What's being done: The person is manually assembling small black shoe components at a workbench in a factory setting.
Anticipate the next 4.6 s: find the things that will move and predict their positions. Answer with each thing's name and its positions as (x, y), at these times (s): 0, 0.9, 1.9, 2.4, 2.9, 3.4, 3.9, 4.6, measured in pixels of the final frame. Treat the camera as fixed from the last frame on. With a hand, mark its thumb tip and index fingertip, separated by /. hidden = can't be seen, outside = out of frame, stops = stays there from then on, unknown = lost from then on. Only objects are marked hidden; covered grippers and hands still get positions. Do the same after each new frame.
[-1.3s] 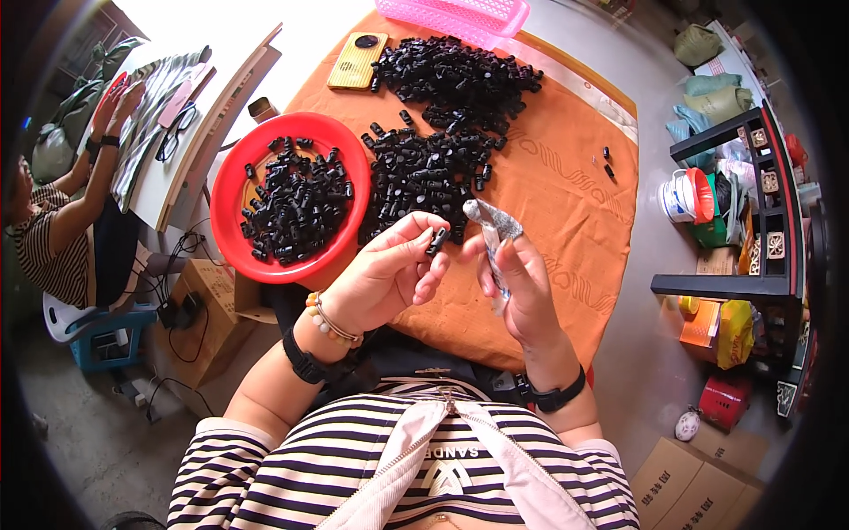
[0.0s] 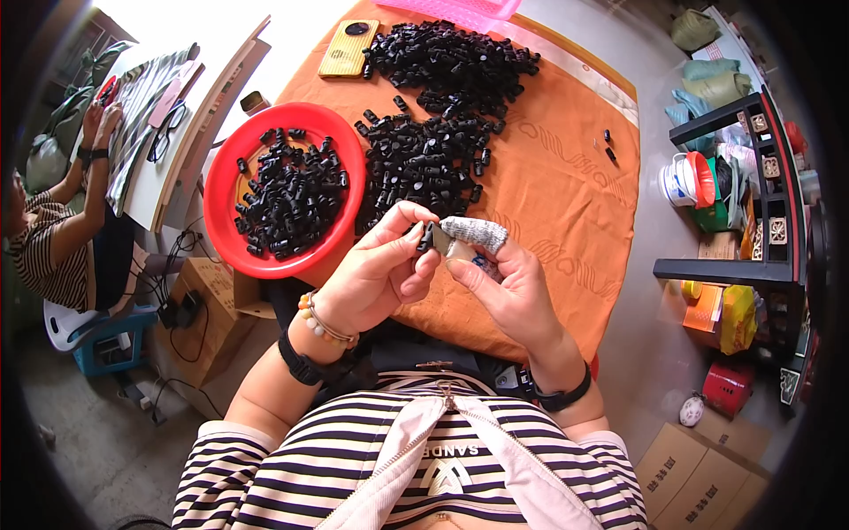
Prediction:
small black plastic component: (426, 238) (429, 228) (431, 230) (435, 233) (434, 245) (429, 233) (433, 236) (377, 201)
left hand: (417, 234)/(434, 215) (413, 225)/(433, 211) (413, 232)/(429, 218) (424, 239)/(441, 217) (441, 265)/(439, 228) (414, 238)/(434, 215) (414, 240)/(437, 224) (366, 210)/(378, 187)
right hand: (457, 267)/(452, 231) (460, 256)/(455, 219) (449, 267)/(447, 226) (473, 253)/(472, 217) (464, 262)/(460, 226) (462, 267)/(460, 227) (450, 277)/(450, 235) (472, 252)/(464, 223)

